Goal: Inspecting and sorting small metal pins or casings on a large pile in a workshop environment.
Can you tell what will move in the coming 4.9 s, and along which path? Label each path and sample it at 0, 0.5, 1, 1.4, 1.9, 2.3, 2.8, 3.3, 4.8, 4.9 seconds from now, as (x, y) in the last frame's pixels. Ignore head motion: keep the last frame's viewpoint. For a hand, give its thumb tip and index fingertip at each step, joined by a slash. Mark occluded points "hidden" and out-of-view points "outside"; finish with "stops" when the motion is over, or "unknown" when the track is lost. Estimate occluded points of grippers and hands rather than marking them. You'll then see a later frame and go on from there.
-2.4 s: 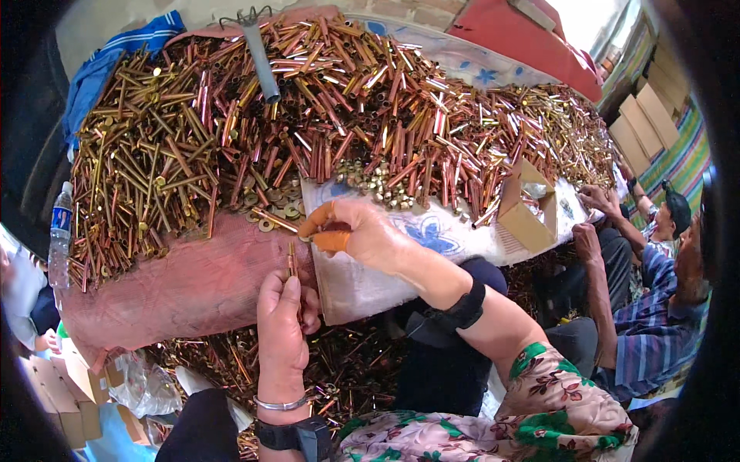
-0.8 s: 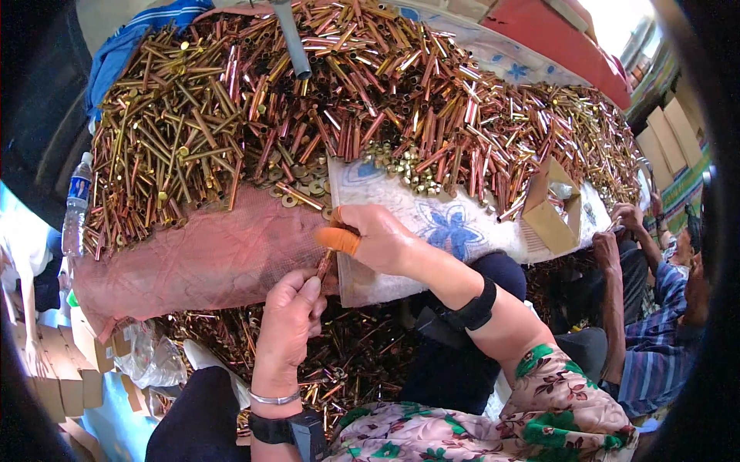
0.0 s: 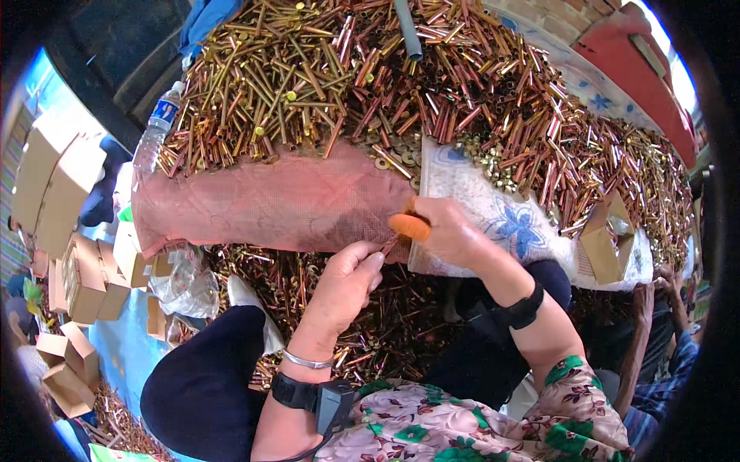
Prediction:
copper-sleeved anchor bolt: (387, 247) (318, 266) hidden hidden hidden hidden hidden hidden hidden hidden
gold metal sleeve: (391, 161) (391, 161) (389, 158) (381, 179) (408, 178) (433, 147) (383, 163) (376, 177) hidden hidden
long brass bolt: (333, 136) (333, 136) (333, 136) (333, 134) (337, 168) (338, 163) (360, 173) (357, 174) (374, 183) (373, 183)
left hand: (382, 255)/(388, 256) (311, 278)/(308, 273) (303, 190)/(297, 189) (330, 154)/(317, 148) (325, 169)/(322, 169) (342, 165)/(348, 173) (361, 192)/(367, 193) (357, 194)/(362, 193) (382, 192)/(379, 189) (380, 191)/(374, 186)
right hand: (395, 227)/(400, 223) (395, 212)/(402, 210) (405, 176)/(404, 162) (409, 193)/(402, 179) (420, 193)/(414, 177) (429, 167)/(432, 158) (392, 171)/(397, 163) (385, 179)/(389, 168) (389, 183)/(381, 179) (390, 178)/(380, 176)

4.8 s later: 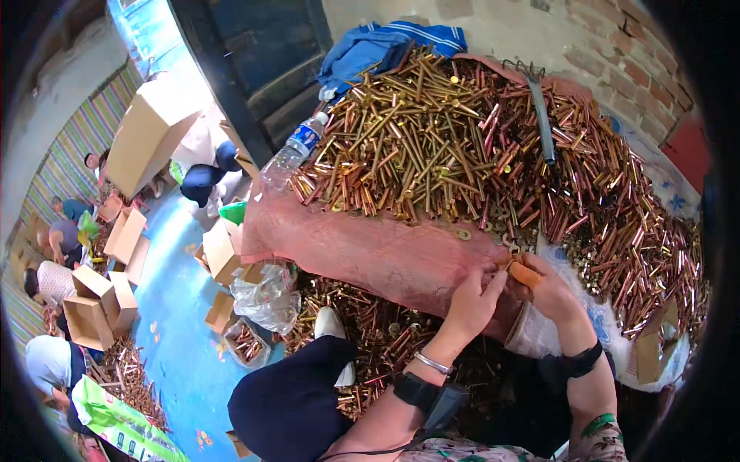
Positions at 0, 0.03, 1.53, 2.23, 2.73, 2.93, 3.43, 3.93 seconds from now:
gold metal sleeve: hidden hidden (524, 252) (506, 281) (505, 287) (508, 286) (508, 291) (512, 294)
long brass bolt: (499, 268) (499, 268) (504, 279) (517, 270) (517, 277) (520, 277) (522, 281) (523, 287)
left hand: (503, 277)/(498, 272) (502, 275)/(494, 268) (494, 290)/(497, 283) (500, 286)/(499, 294) (500, 292)/(500, 297) (502, 291)/(502, 297) (502, 296)/(500, 302) (503, 300)/(500, 307)
right hand: (511, 270)/(503, 264) (513, 266)/(503, 262) (515, 257)/(511, 251) (570, 260)/(568, 255) (573, 271)/(570, 262) (541, 279)/(543, 269) (528, 281)/(524, 272) (525, 281)/(522, 274)

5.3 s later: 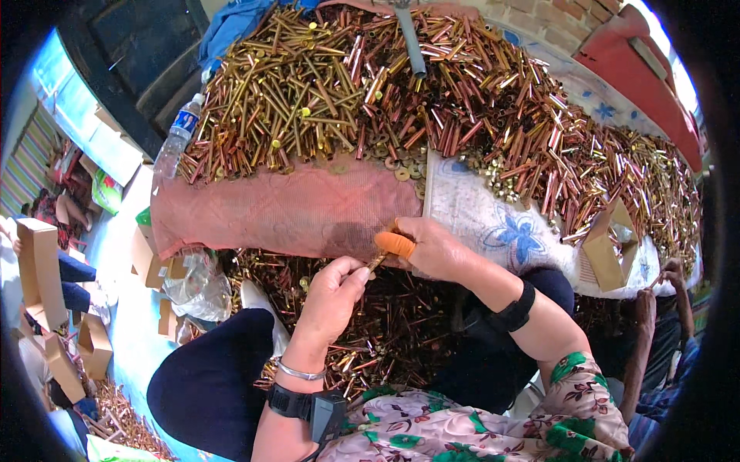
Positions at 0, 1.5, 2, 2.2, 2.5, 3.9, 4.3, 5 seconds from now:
pink copper sleeve: hidden hidden (341, 185) (326, 182) (312, 178) (307, 175) (298, 182) (301, 186)
long brass bolt: hidden (310, 160) (337, 174) (337, 174) (329, 168) hidden (363, 168) (351, 196)
flat brass washer: hidden hidden hidden hidden hidden (350, 176) (352, 176) (333, 197)
left hand: (367, 270)/(369, 278) (305, 190)/(298, 180) (336, 201)/(330, 199) (317, 200)/(315, 194) (310, 197)/(313, 190) (311, 191)/(314, 183) (313, 189)/(317, 185) (310, 184)/(319, 185)
right hand: (381, 246)/(388, 240) (410, 214)/(414, 205) (388, 211)/(389, 201) (362, 200)/(365, 193) (336, 197)/(348, 188) (378, 177)/(366, 167) (385, 169)/(380, 165) (381, 213)/(371, 204)

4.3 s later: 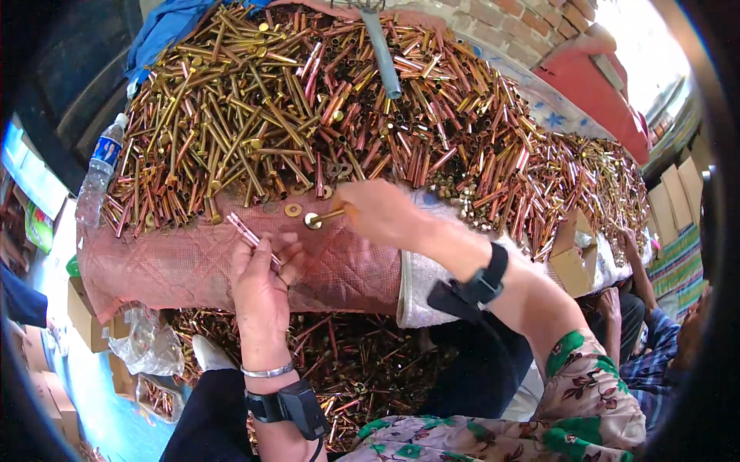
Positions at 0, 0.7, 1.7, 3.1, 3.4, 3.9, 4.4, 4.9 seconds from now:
pink copper sleeve: (249, 234) (255, 242) (336, 257) (393, 261) (390, 261) (392, 270) (400, 285) (402, 306)
long brass bolt: (331, 215) (328, 259) (352, 256) (416, 245) (415, 245) (423, 255) (432, 276) (436, 304)
flat brass washer: (312, 221) (298, 254) (368, 278) hidden hidden hidden hidden hidden
small hex nut: hidden hidden hidden hidden (415, 232) (408, 247) hidden hidden
left hand: (268, 242)/(273, 237) (267, 240)/(277, 239) (346, 257)/(352, 246) (393, 274)/(394, 270) (392, 276)/(394, 271) (391, 285)/(393, 285) (395, 301)/(397, 299) (394, 322)/(398, 321)
right hand: (349, 209)/(341, 203) (355, 265)/(340, 254) (377, 234)/(375, 210) (451, 209)/(451, 201) (421, 231)/(414, 225) (413, 252)/(406, 236) (415, 264)/(412, 255) (417, 280)/(414, 283)

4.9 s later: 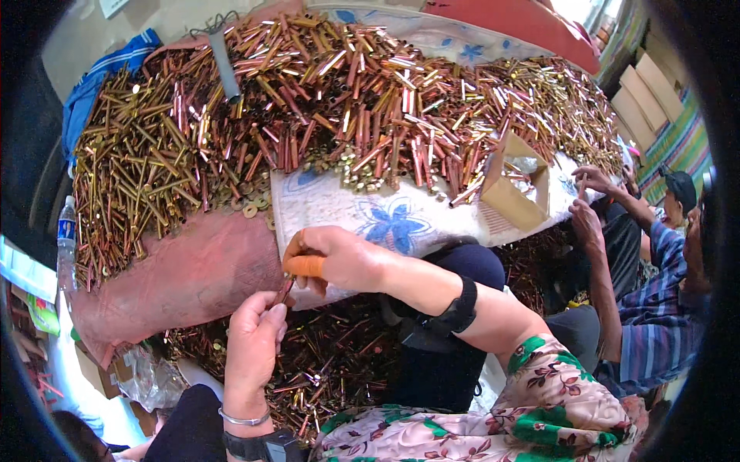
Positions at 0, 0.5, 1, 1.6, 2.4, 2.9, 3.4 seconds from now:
pink copper sleeve: (284, 290) (299, 316) (317, 319) hidden hidden hidden hidden
long brass bolt: (288, 283) (302, 308) (320, 312) hidden hidden hidden hidden
left hand: (281, 307)/(288, 305) (297, 334)/(305, 331) (316, 336)/(322, 333) (257, 372)/(251, 372) (180, 160)/(154, 155) (211, 222)/(184, 190) (182, 205)/(171, 189)
right hand: (287, 262)/(294, 266) (302, 293)/(314, 293) (318, 297)/(324, 287) (327, 283)/(326, 274) (315, 275)/(322, 268) (310, 283)/(318, 275) (325, 348)/(320, 338)

